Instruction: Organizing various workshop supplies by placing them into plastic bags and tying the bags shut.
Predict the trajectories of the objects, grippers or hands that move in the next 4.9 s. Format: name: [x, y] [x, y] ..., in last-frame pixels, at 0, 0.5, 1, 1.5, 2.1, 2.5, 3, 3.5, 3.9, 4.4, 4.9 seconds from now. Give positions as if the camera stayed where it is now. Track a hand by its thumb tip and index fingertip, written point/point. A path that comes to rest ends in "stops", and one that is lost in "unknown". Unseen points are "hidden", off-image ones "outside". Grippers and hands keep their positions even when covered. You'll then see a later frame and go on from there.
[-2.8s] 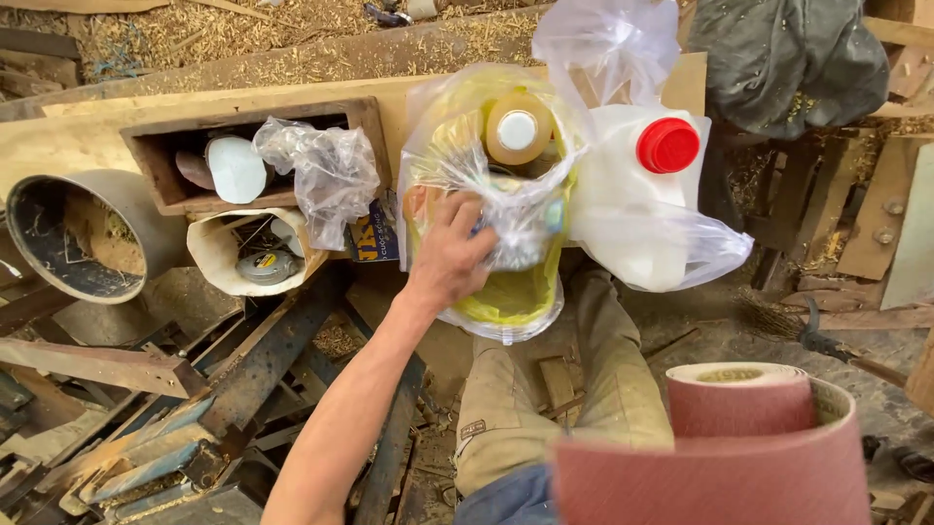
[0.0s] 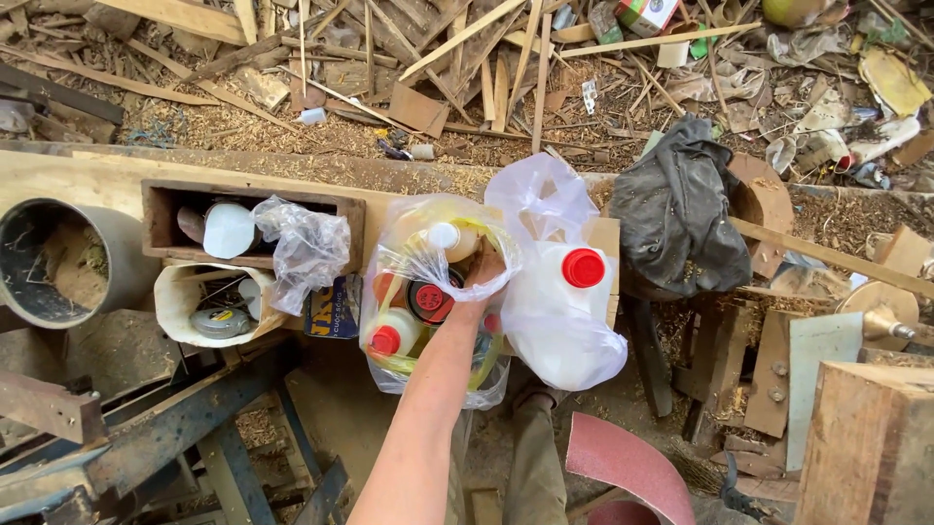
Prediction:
left hand: [510, 259]/[490, 225] [496, 307]/[494, 307] [469, 385]/[467, 347] outside outside outside outside outside outside outside [444, 408]/[466, 358]

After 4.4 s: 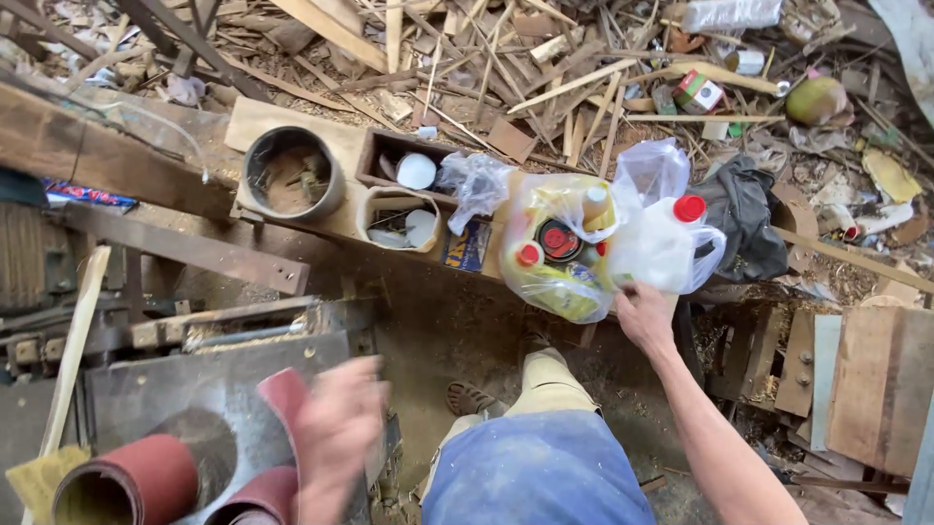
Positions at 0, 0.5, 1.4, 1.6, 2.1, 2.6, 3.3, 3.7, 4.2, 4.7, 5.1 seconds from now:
clear and yellow plastic bag of bottles: [559, 245] [555, 242] [563, 219] [562, 221] [565, 229] [569, 225] [564, 230] [567, 228] [559, 234] [571, 223] [575, 219]
left hand: [375, 388]/[372, 361] [570, 305]/[586, 276] [582, 253]/[583, 256] [594, 256]/[590, 255] [586, 261]/[579, 259] [598, 223]/[600, 228] [552, 238]/[540, 241] [564, 238]/[556, 236] [530, 219]/[530, 212] [571, 227]/[569, 227] [568, 228]/[574, 218]
right hand: [621, 295]/[615, 283] [600, 265]/[582, 240] [574, 281]/[571, 270] [554, 282]/[562, 282] [573, 261]/[575, 269] [563, 265]/[562, 268] [560, 257]/[566, 272] [573, 257]/[586, 276] [594, 270]/[591, 283] [543, 259]/[543, 261] [560, 254]/[560, 238]

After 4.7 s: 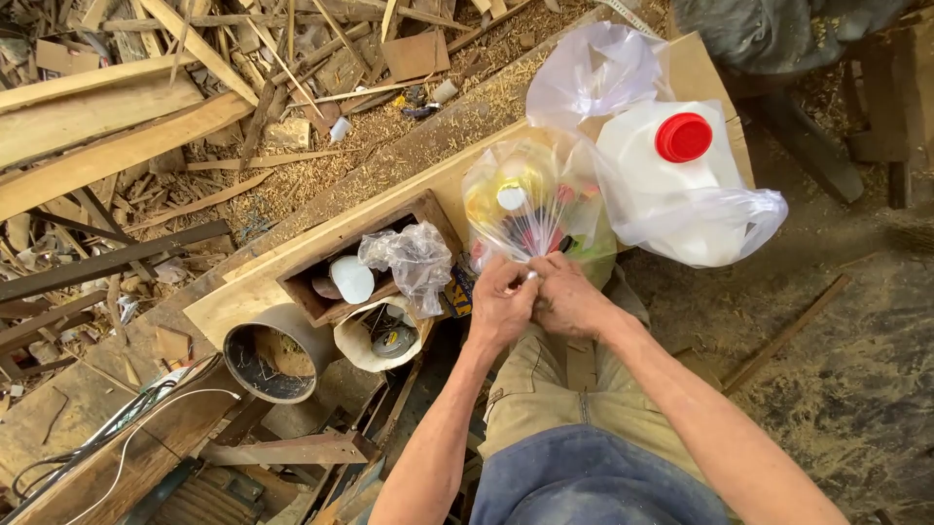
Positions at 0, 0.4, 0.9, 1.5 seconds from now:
left hand: [533, 279]/[530, 282] [531, 281]/[528, 266] [551, 290]/[556, 284] [540, 257]/[552, 246]
right hand: [533, 312]/[536, 309] [545, 309]/[534, 279] [550, 269]/[540, 240] [549, 255]/[544, 247]

